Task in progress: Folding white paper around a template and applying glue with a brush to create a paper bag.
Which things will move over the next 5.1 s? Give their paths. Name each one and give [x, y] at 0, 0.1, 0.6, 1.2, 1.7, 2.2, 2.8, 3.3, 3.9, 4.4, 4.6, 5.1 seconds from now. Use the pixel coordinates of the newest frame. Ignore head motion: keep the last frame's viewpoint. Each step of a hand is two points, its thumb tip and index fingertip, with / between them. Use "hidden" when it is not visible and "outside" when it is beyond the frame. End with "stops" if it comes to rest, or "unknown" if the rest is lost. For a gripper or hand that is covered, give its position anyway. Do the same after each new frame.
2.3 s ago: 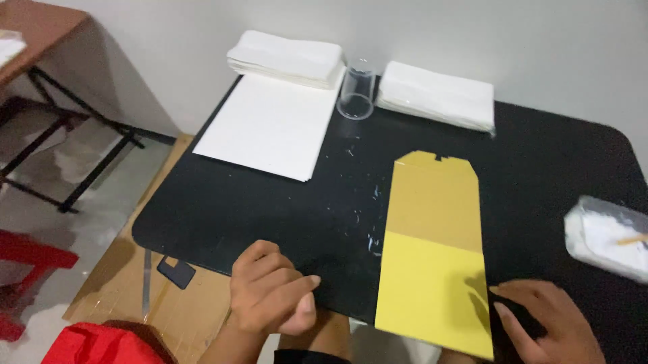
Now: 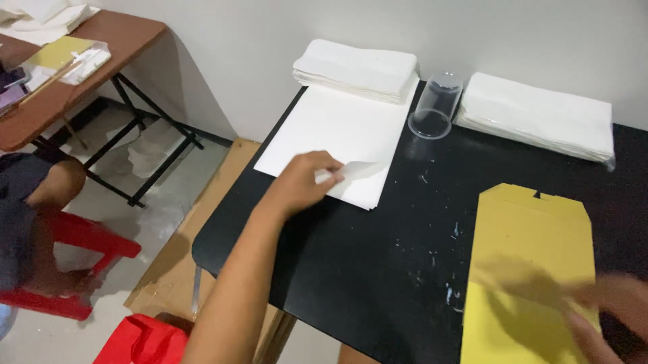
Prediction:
white paper sheet: [336, 140] [334, 139] [316, 126] [310, 121] [289, 115] [291, 128] hidden outside outside [639, 256] outside outside
left hand: [340, 181]/[344, 170] [337, 187]/[342, 175] [331, 180]/[336, 176] [320, 171]/[330, 168] [287, 154]/[305, 146] [264, 166]/[280, 159] outside/[425, 353] outside [552, 160]/[578, 131] [452, 169]/[454, 161] [453, 176]/[457, 171] [477, 180]/[484, 183]
right hand: [566, 318]/[574, 287] [472, 250]/[480, 230] [367, 111]/[350, 108] [375, 99]/[367, 98] [378, 96]/[369, 98] [375, 106]/[362, 99] outside/[423, 297] outside outside outside outside outside

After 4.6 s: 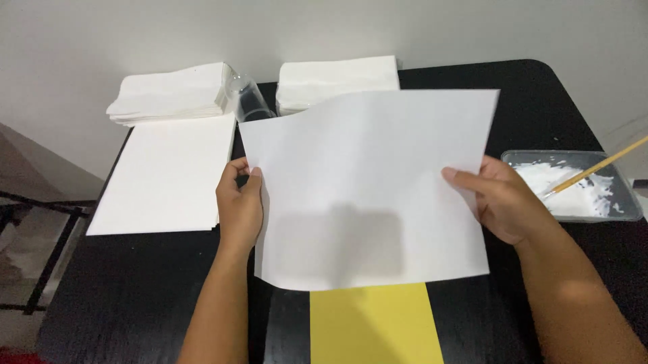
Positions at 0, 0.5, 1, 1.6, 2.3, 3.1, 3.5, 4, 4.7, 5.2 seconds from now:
white paper sheet: [370, 190] [408, 208] [455, 148] [442, 195] [434, 246] [463, 210] [411, 222] [412, 236] [378, 227] [385, 218]
yellow cardboard template: [372, 318] [372, 318] [362, 261] [287, 330] [333, 325] [327, 319] [320, 320] [315, 321] [307, 323] [255, 334]
left hand: [254, 171]/[260, 164] [272, 168]/[288, 166] [309, 179]/[303, 179] [226, 247]/[238, 246] [287, 239]/[297, 238] [281, 247]/[290, 249] [273, 250]/[282, 250] [264, 252]/[273, 249] [255, 256]/[265, 254] [184, 274]/[194, 266]
right hand: [448, 174]/[437, 159] [482, 150]/[484, 139] [530, 125]/[544, 112] [478, 150]/[493, 133] [437, 184]/[436, 166] [525, 169]/[539, 123] [465, 176]/[486, 144] [436, 183]/[452, 144] [410, 203]/[371, 201] [383, 251]/[396, 245]

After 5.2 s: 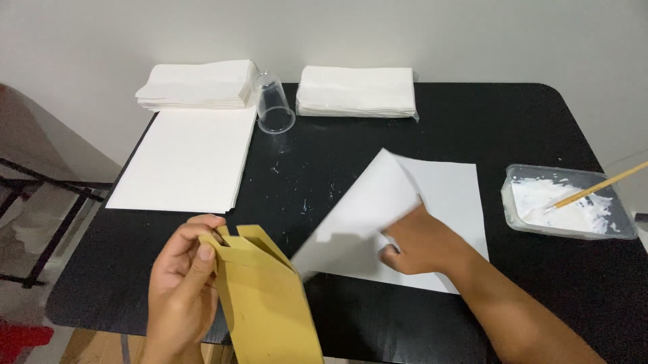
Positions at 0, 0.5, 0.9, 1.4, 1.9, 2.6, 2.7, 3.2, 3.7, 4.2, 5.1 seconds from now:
white paper sheet: [395, 217] [381, 209] [385, 215] [385, 215] [385, 215] [385, 215] [385, 215] [385, 215] [385, 215] [387, 213] [379, 213]
yellow cardboard template: [268, 306] [357, 299] [380, 287] [382, 278] stops
left hand: [208, 244]/[217, 239] [313, 225]/[324, 219] [357, 174]/[363, 172] [359, 182]/[366, 177] [361, 187]/[363, 176] [400, 242]/[384, 187] [401, 242]/[383, 188] [403, 247]/[380, 189] [401, 246]/[380, 189] [393, 225]/[379, 189] [373, 226]/[376, 190]
right hand: [389, 250]/[403, 246] [384, 226]/[359, 191] [408, 213]/[403, 176] [428, 184]/[408, 167] [429, 185]/[406, 165] [427, 186]/[419, 170] [428, 189]/[420, 171] [428, 185]/[420, 170] [436, 196]/[440, 172] [437, 192]/[452, 166] [447, 197]/[460, 152]

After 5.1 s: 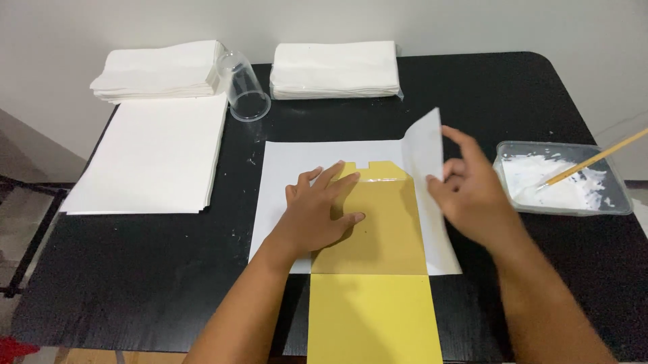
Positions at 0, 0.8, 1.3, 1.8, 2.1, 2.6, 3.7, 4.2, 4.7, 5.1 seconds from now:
white paper sheet: [359, 205] [341, 205] [337, 206] [336, 209] [335, 209] [336, 213] [345, 207] [338, 211] [337, 222] [337, 222]
left hand: [357, 218]/[358, 178] [354, 211]/[356, 179] [365, 227]/[363, 185] [368, 229]/[363, 182] [369, 227]/[365, 180] [401, 245]/[419, 205] [426, 241]/[431, 191] [416, 211]/[415, 155] [384, 255]/[380, 194] [392, 263]/[394, 201]
right hand: [433, 181]/[446, 132] [365, 191]/[370, 155] [361, 211]/[355, 188] [367, 220]/[366, 200] [409, 282]/[419, 239] [407, 289]/[411, 247] [406, 288]/[415, 249] [406, 290]/[413, 246] [414, 290]/[412, 248] [434, 295]/[430, 256]

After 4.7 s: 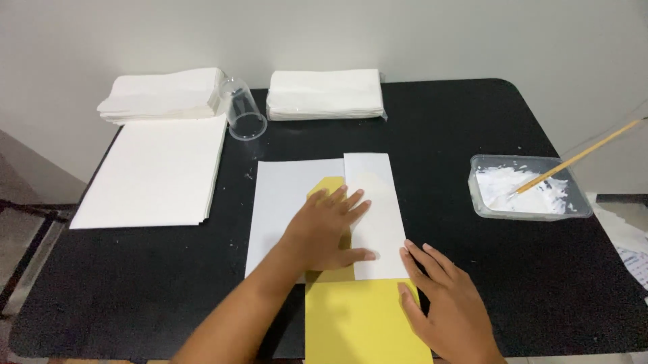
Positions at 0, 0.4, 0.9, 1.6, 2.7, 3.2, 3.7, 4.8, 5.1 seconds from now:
white paper sheet: [326, 217] [326, 217] [339, 221] [345, 221] stops
wooden glue brush: [575, 159] [575, 159] [575, 159] [575, 159] [575, 159] [575, 159] [583, 156] [625, 140] [622, 141]
left hand: [374, 257]/[370, 202] [381, 264]/[382, 208] [378, 258]/[379, 206] [372, 260]/[376, 209] [380, 255]/[378, 204] stops
right hand: [403, 290]/[400, 251] [422, 294]/[417, 258] [419, 300]/[403, 269] [399, 182]/[398, 168] [588, 198]/[581, 210] [586, 159]/[581, 158] [566, 155]/[562, 159] [589, 155]/[587, 149] [589, 155]/[586, 147]

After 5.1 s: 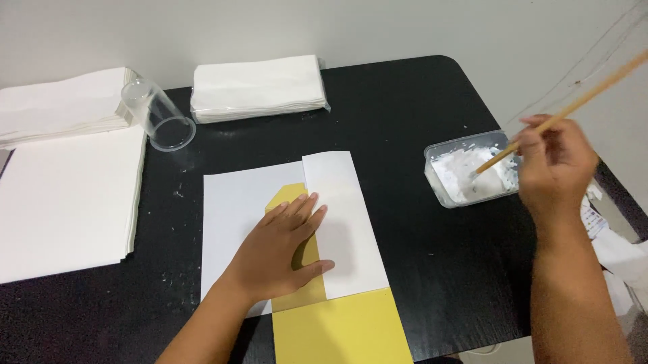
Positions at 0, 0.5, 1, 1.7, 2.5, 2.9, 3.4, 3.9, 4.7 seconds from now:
white paper sheet: [290, 231] [290, 231] [290, 231] [290, 231] [293, 233] [294, 231] [294, 230] [305, 229] [319, 228]
wooden glue brush: [559, 115] [560, 130] [561, 135] [558, 138] [524, 154] stops
left hand: [331, 263]/[327, 209] [331, 264]/[326, 209] [329, 263]/[325, 209] [310, 238]/[304, 213] [240, 205]/[212, 183] [232, 205]/[209, 184] [221, 209]/[192, 205] [243, 209]/[248, 212] [312, 224]/[307, 216]
right hand: [529, 131]/[526, 123] [555, 127]/[546, 121] [597, 115]/[587, 118] [577, 119]/[577, 129] [513, 134]/[540, 117] [320, 226]/[317, 184] [321, 223]/[316, 184] [320, 222]/[316, 183] [323, 213]/[316, 185]

